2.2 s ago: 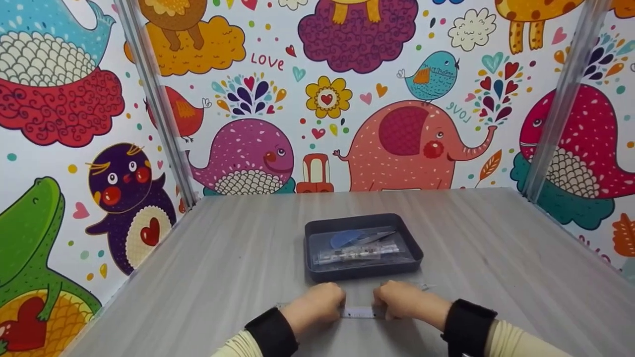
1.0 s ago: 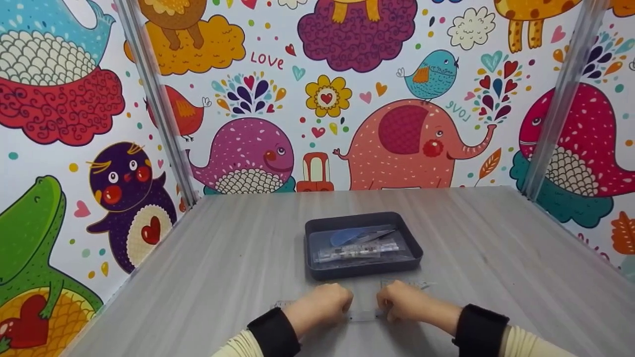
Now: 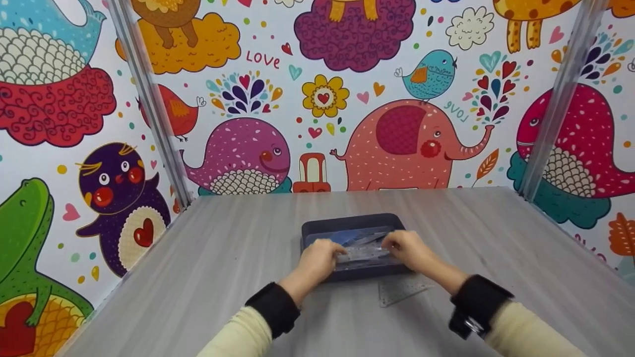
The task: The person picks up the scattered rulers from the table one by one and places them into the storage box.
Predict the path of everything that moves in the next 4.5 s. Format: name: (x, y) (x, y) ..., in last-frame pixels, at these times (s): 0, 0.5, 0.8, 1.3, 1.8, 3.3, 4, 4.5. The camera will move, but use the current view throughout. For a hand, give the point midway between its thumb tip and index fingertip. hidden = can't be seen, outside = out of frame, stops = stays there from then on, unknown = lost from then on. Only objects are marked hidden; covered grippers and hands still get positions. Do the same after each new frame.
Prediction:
clear triangle ruler: (397, 292) (397, 292) (397, 292) (397, 292) (397, 292) (397, 296) (372, 308) (363, 308)
left hand: (340, 258) (335, 249) (334, 255) (335, 258) (331, 259) (336, 298) (342, 304) (346, 314)
right hand: (384, 251) (376, 243) (373, 248) (373, 254) (384, 241) (415, 301) (396, 317) (382, 318)

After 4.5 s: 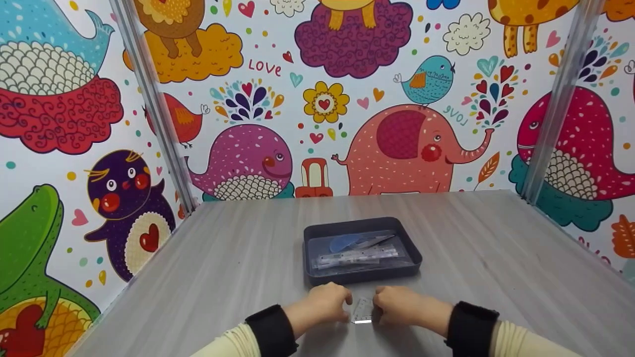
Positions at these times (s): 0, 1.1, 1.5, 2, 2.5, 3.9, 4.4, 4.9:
clear triangle ruler: (364, 310) (366, 309) (365, 310) (365, 309) (366, 308) (370, 311) (370, 284) (360, 249)
left hand: (347, 317) (359, 319) (359, 318) (359, 315) (358, 313) (356, 318) (355, 288) (351, 248)
right hand: (383, 320) (375, 318) (373, 317) (375, 317) (375, 317) (382, 303) (380, 283) (369, 247)

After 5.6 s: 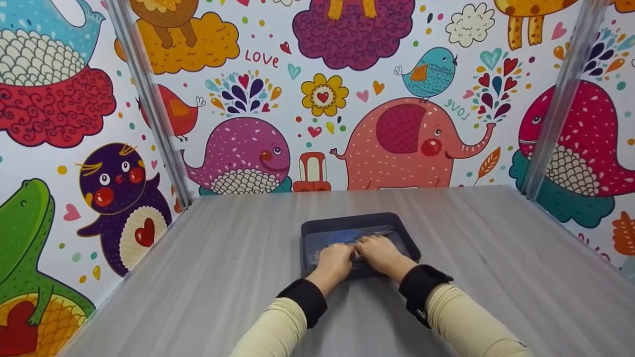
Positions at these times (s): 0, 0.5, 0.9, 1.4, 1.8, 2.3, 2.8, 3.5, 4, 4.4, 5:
clear triangle ruler: hidden hidden hidden (282, 316) (320, 309) (379, 307) (384, 311) (390, 317) (389, 316) (390, 315) (381, 248)
left hand: (350, 261) (339, 264) (311, 313) (307, 353) (341, 347) (401, 350) unknown
right hand: (361, 256) (366, 254) (365, 276) (384, 286) (387, 288) (392, 286) (396, 293) (391, 317) (392, 316) (393, 307) (389, 250)

